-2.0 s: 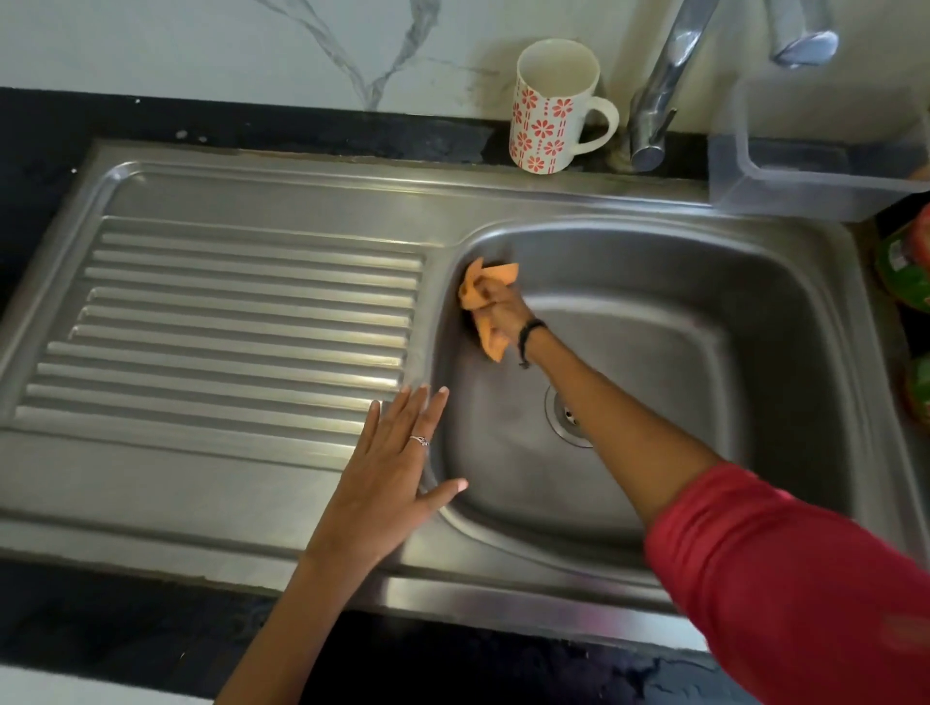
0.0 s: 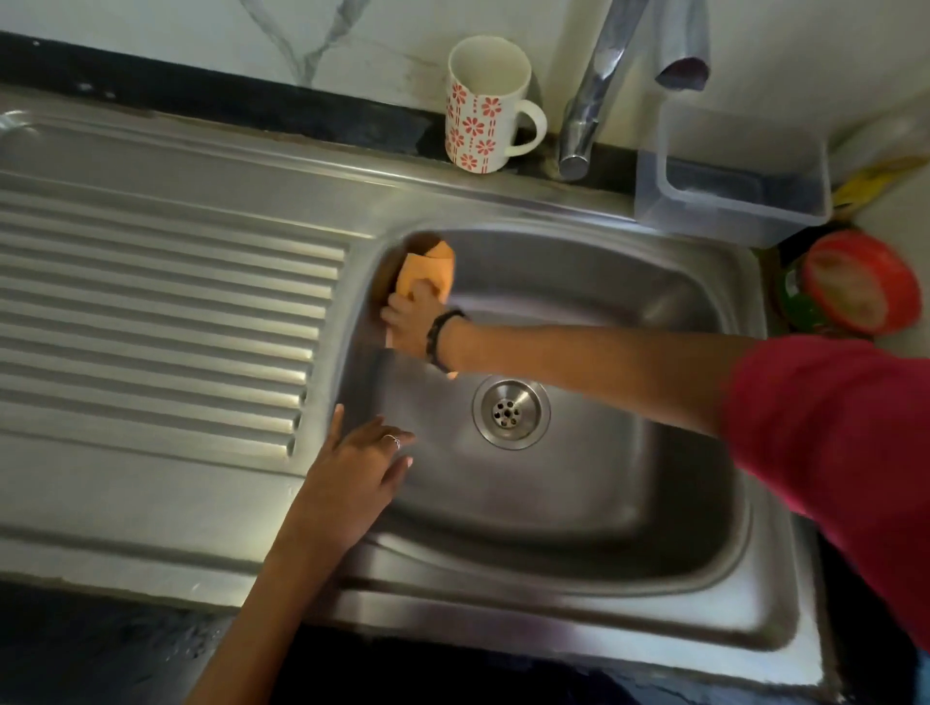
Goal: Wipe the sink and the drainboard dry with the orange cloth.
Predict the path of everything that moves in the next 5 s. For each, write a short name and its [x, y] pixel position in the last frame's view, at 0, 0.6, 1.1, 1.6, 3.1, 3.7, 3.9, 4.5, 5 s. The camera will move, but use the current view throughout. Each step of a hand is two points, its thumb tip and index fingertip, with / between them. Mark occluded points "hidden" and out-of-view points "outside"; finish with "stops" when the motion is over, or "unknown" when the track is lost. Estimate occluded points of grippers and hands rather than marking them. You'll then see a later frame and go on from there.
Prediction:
orange cloth: [424, 288] [591, 286] [670, 381] [543, 529] [445, 337] [558, 382] [607, 400] [586, 403] [419, 385]
left hand: [405, 462]/[408, 445] [434, 447]/[443, 417] [431, 473]/[441, 442] [432, 488]/[444, 458] [377, 422]/[380, 416] [406, 480]/[409, 458] [398, 483]/[404, 454] [382, 478]/[388, 451] [363, 476]/[372, 455]
right hand: [404, 344]/[391, 326] [575, 302]/[569, 280] [641, 386]/[655, 366] [536, 506]/[530, 526] [421, 363]/[410, 331] [563, 390]/[573, 379] [619, 405]/[620, 398] [580, 403]/[573, 401] [399, 398]/[401, 379]

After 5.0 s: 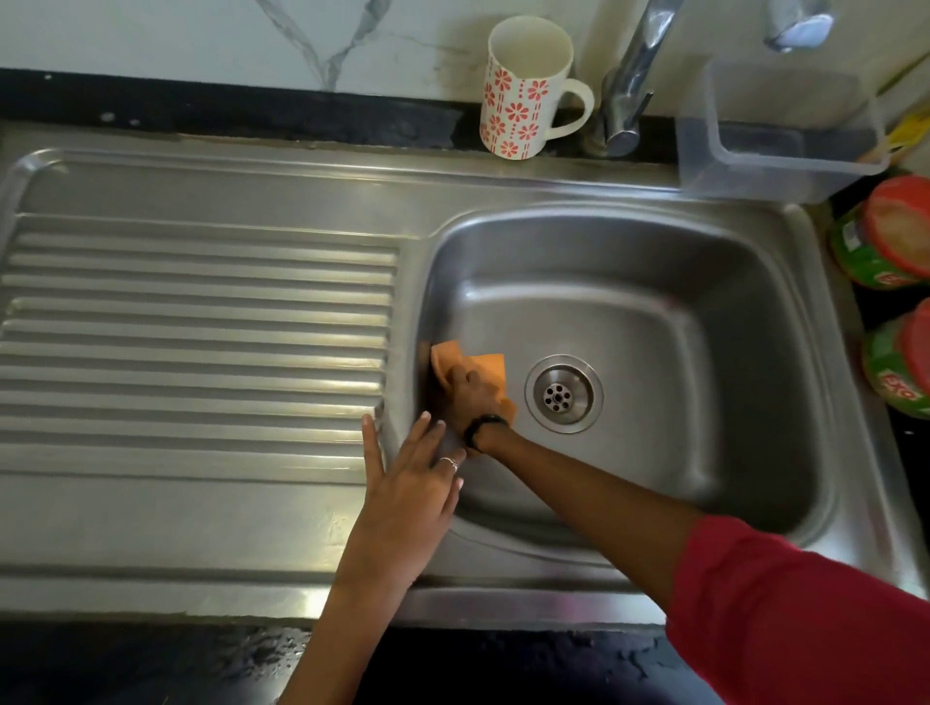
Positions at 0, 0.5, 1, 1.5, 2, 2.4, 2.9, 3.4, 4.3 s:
orange cloth: [471, 381] [562, 447] [646, 457] [483, 481] [479, 432] [621, 315] [872, 161] [768, 135] [768, 141]
left hand: [447, 477]/[453, 456] [485, 519]/[482, 484] [473, 523]/[468, 495] [406, 540]/[419, 509] [417, 443]/[444, 401] [537, 269]/[536, 223] [703, 247]/[686, 194] [711, 175]/[713, 97] [751, 224]/[782, 135]
right hand: [454, 395]/[451, 377] [569, 487]/[582, 480] [632, 467]/[626, 459] [477, 478]/[483, 493] [489, 433]/[481, 422] [689, 293]/[624, 276] outside [776, 130]/[770, 100] [851, 173]/[821, 200]

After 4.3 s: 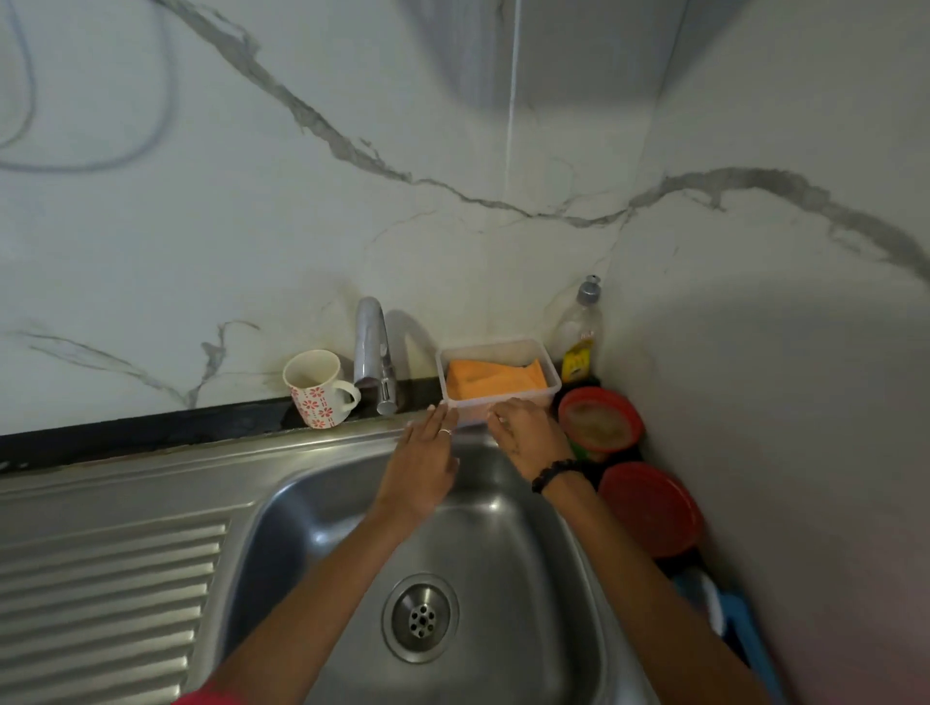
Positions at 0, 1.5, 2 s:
blue dish brush: [724, 618] [672, 506] [646, 507]
left hand: [456, 451]/[452, 396] [618, 581]/[606, 511] [608, 587]/[596, 513]
right hand: [491, 412]/[493, 427] [714, 556]/[710, 502] [671, 570]/[670, 518]

